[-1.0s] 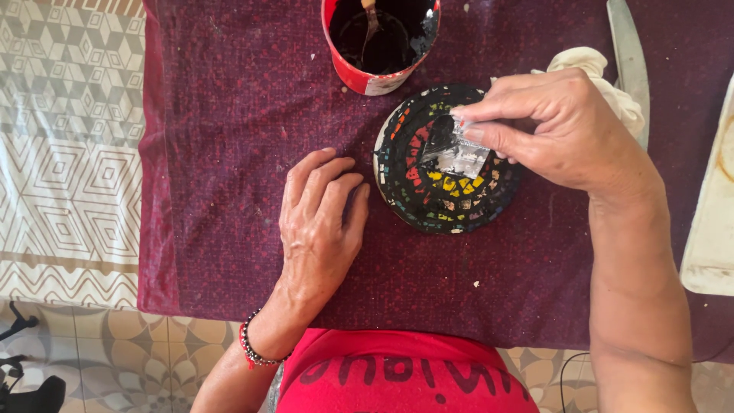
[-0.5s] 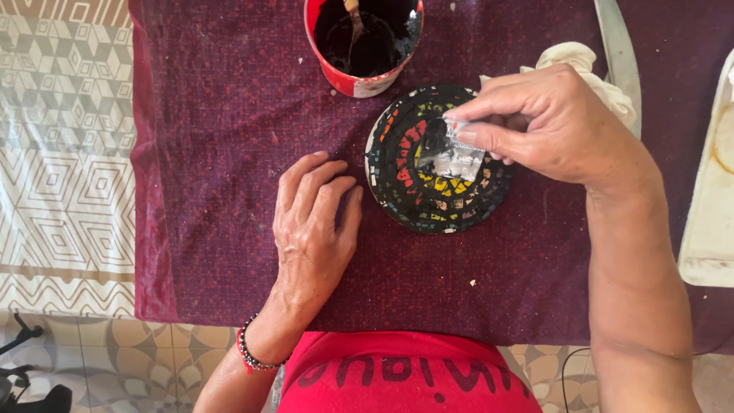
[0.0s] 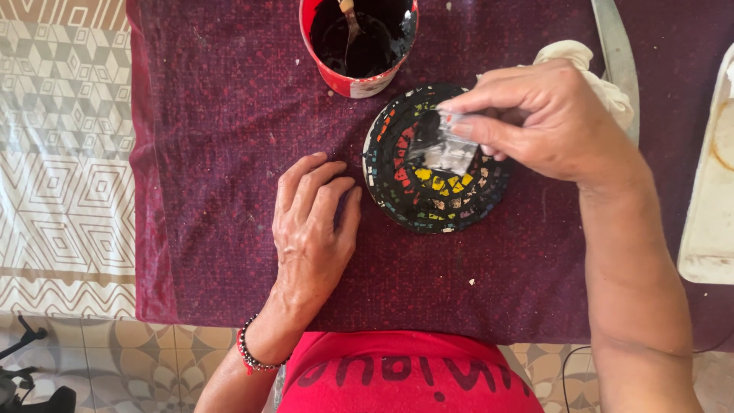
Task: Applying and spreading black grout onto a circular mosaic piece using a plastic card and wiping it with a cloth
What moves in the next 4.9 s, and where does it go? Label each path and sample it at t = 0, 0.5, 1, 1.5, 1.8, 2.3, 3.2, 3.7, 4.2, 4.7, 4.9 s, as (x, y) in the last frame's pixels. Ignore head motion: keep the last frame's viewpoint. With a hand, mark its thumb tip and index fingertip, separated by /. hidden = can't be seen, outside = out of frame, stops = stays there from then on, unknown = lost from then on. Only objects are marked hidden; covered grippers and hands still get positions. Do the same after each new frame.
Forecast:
grout-smeared plastic card: (444, 146) (433, 156) (434, 171) (420, 164) (412, 169) (411, 182) (454, 152) (452, 189) (458, 126) (387, 61) (402, 73)
left hand: (355, 185)/(353, 182) (353, 184)/(351, 180) (352, 185)/(350, 182) (352, 184)/(350, 180) (353, 185)/(349, 181) (353, 185)/(351, 181) (353, 184)/(351, 180) (353, 185)/(351, 181) (351, 184)/(348, 176) (385, 94)/outside (378, 85)/outside
right hand: (451, 129)/(441, 115) (440, 139)/(431, 126) (439, 160)/(427, 147) (425, 149)/(415, 136) (416, 159)/(404, 141) (410, 168)/(398, 158) (453, 132)/(443, 124) (449, 177)/(433, 170) (475, 114)/(471, 88) (414, 56)/(393, 74) (419, 78)/(410, 93)

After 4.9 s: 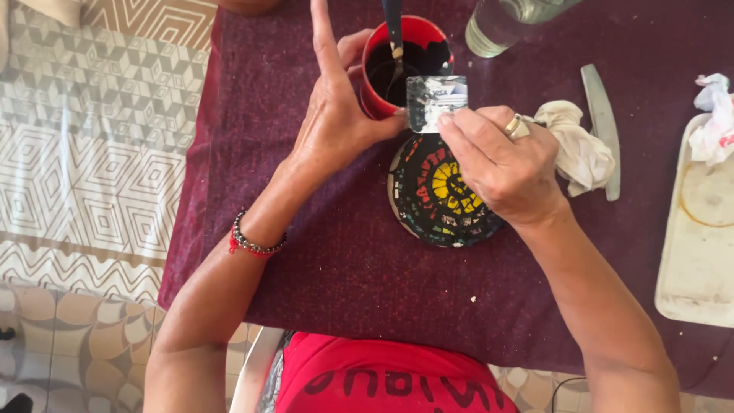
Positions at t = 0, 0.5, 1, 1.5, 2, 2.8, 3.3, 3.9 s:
grout-smeared plastic card: (437, 103) (498, 127) (510, 130) (484, 135) (477, 135) (481, 82) (435, 64) (426, 62)
left hand: (409, 114)/(317, 3) (411, 136)/(314, 22) (406, 196)/(396, 156) (421, 218)/(399, 159) (423, 219)/(398, 158) (411, 205)/(397, 160) (409, 202)/(398, 164) (410, 202)/(399, 166)
right hand: (450, 109)/(442, 120) (520, 137)/(518, 140) (526, 128)/(534, 101) (498, 133)/(504, 104) (490, 135)/(495, 105) (503, 92)/(509, 68) (455, 63)/(476, 55) (451, 53)/(459, 43)

